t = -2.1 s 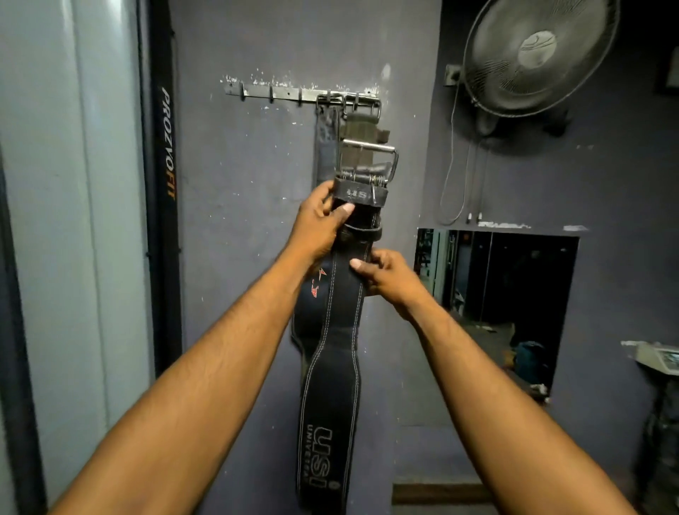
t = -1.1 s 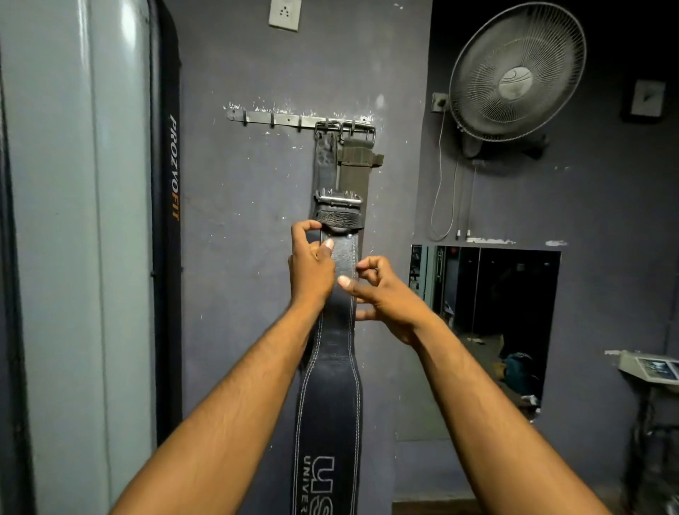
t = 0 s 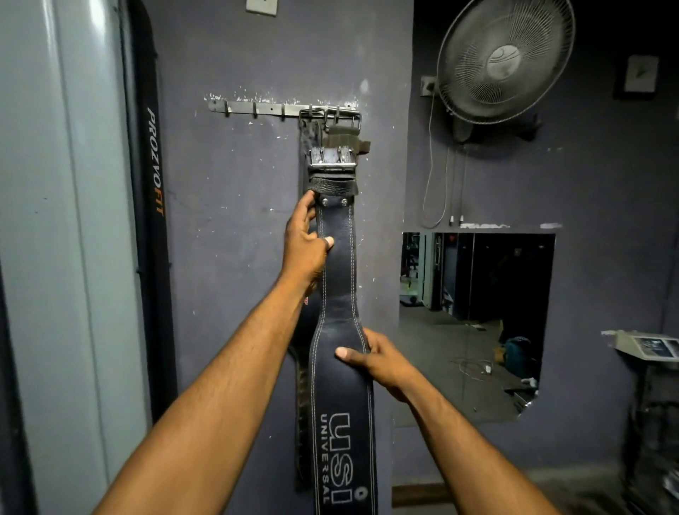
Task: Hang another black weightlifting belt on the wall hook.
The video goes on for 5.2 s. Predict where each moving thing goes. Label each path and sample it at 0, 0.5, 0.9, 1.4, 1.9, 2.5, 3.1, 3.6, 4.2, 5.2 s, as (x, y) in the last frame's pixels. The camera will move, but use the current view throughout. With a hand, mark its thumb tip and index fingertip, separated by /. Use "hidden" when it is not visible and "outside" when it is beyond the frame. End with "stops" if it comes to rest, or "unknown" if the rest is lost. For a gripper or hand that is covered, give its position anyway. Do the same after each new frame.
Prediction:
black USI weightlifting belt: (342, 366) (345, 330) (336, 321) (330, 370) (337, 344) (352, 334) (357, 369) (368, 394) (340, 412) (279, 310)
left hand: (328, 247)/(309, 194) (332, 207)/(313, 151) (331, 197)/(316, 138) (336, 241)/(325, 186) (343, 308)/(347, 294) (343, 357)/(348, 340) (335, 229)/(336, 214) (334, 201)/(339, 168) (307, 181)/(317, 192) (265, 190)/(251, 167)
right hand: (336, 353)/(335, 337) (347, 342)/(345, 326) (342, 387)/(341, 381) (350, 223)/(346, 218) (356, 201)/(355, 197) (374, 193)/(372, 192) (363, 225)/(364, 226) (361, 248)/(356, 246) (360, 245)/(360, 224) (286, 192)/(291, 174)

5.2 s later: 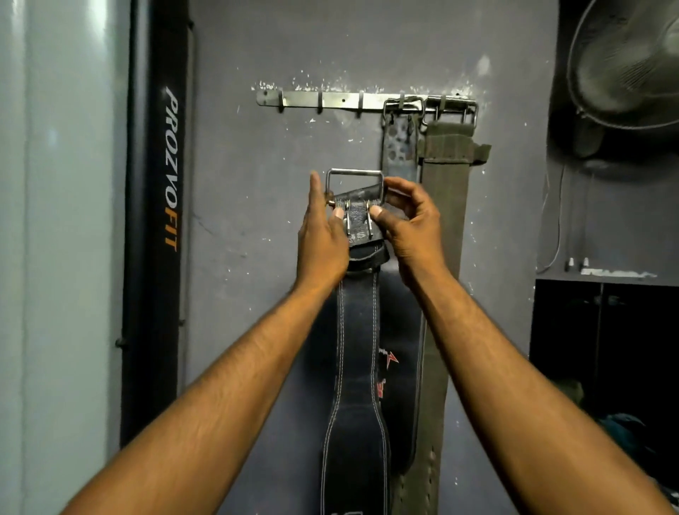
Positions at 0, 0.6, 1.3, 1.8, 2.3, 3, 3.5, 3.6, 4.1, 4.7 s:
black USI weightlifting belt: (355, 446) (346, 308) (347, 299) (348, 307) (344, 305) (346, 304) (341, 312) (340, 329) (348, 483) (348, 483)
left hand: (338, 212)/(317, 174) (345, 123)/(350, 109) (351, 193)/(341, 184) (349, 276)/(350, 271) (335, 354)/(336, 347) (337, 427)/(337, 415) (333, 437)/(326, 461) (331, 446)/(323, 471) outside outside
right hand: (373, 218)/(384, 187) (372, 119)/(368, 114) (364, 178)/(384, 159) (356, 275)/(372, 290) (345, 349)/(360, 363) (346, 417)/(363, 438) (345, 438)/(356, 462) (344, 451)/(355, 474) outside outside

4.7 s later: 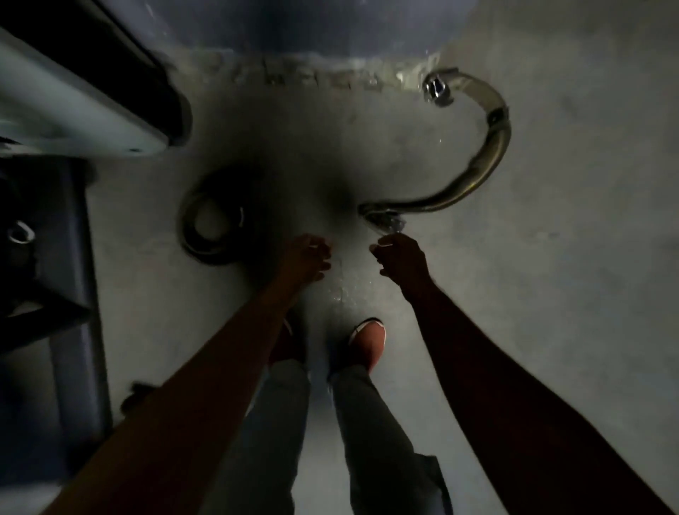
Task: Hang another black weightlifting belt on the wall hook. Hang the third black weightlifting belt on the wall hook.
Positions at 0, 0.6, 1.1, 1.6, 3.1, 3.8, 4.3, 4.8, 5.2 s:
black USI weightlifting belt with loop: (483, 165) (431, 200) (411, 230) (384, 244) hidden hidden hidden hidden hidden
left hand: (322, 246)/(327, 248) (326, 256)/(324, 257) (347, 241)/(343, 240) (368, 230)/(363, 228) unknown
right hand: (371, 247)/(375, 246) (375, 241)/(381, 223) (408, 235)/(418, 236) (370, 231)/(383, 226) unknown

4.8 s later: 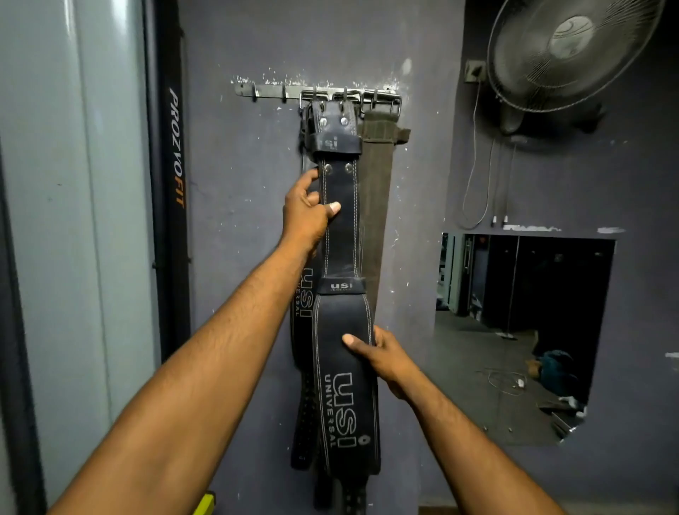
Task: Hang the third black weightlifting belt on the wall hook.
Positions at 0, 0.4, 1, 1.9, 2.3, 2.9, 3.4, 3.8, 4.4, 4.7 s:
black USI weightlifting belt with loop: (344, 329) (342, 329) (327, 310) (334, 302) (338, 314) (337, 401) (345, 430) (336, 435) (335, 419) (296, 389)
left hand: (333, 214)/(324, 178) (344, 213)/(333, 171) (330, 280)/(339, 264) (326, 349)/(321, 325) (327, 385)/(326, 367) (318, 185)/(321, 197) (334, 225)/(332, 216) (343, 238)/(337, 228) (310, 232)/(319, 227) (283, 214)/(274, 201)
right hand: (344, 340)/(343, 331) (341, 329)/(343, 318) (355, 204)/(359, 197) (354, 193)/(356, 184) (357, 209)/(358, 200) (337, 301)/(334, 285) (370, 225)/(375, 217) (371, 240)/(381, 213) (339, 239)/(351, 204) (305, 222)/(319, 190)

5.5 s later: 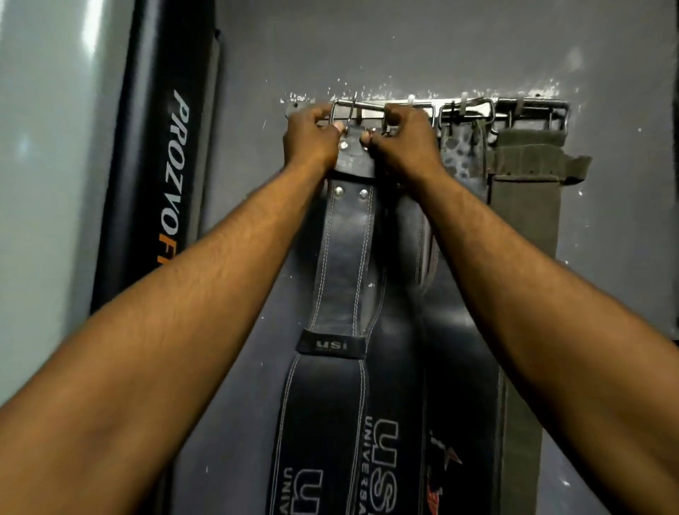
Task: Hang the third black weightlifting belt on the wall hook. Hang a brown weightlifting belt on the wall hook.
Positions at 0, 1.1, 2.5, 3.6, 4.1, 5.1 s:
black USI weightlifting belt with loop: (321, 404) (327, 361) (317, 396) (321, 415) stops
left hand: (341, 128)/(336, 113) (341, 244)/(342, 250) (317, 459)/(314, 439) outside unknown
right hand: (358, 137)/(375, 124) (358, 239)/(377, 213) (318, 484)/(332, 475) outside unknown

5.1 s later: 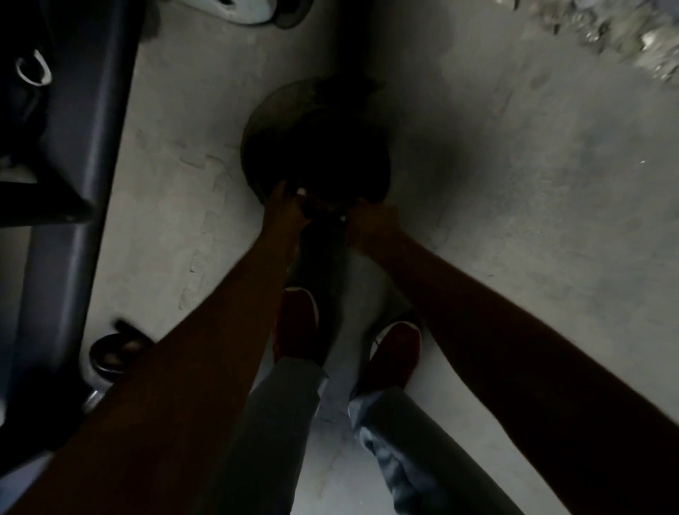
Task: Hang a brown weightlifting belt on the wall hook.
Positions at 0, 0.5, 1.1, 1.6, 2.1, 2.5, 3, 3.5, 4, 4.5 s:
brown leather weightlifting belt: (316, 154) (325, 220) (364, 241) hidden hidden hidden hidden hidden hidden hidden
left hand: (304, 191)/(295, 181) (349, 244)/(355, 243) (420, 172)/(431, 156) unknown
right hand: (348, 223)/(350, 225) (432, 220)/(425, 183) (483, 230)/(480, 195) unknown

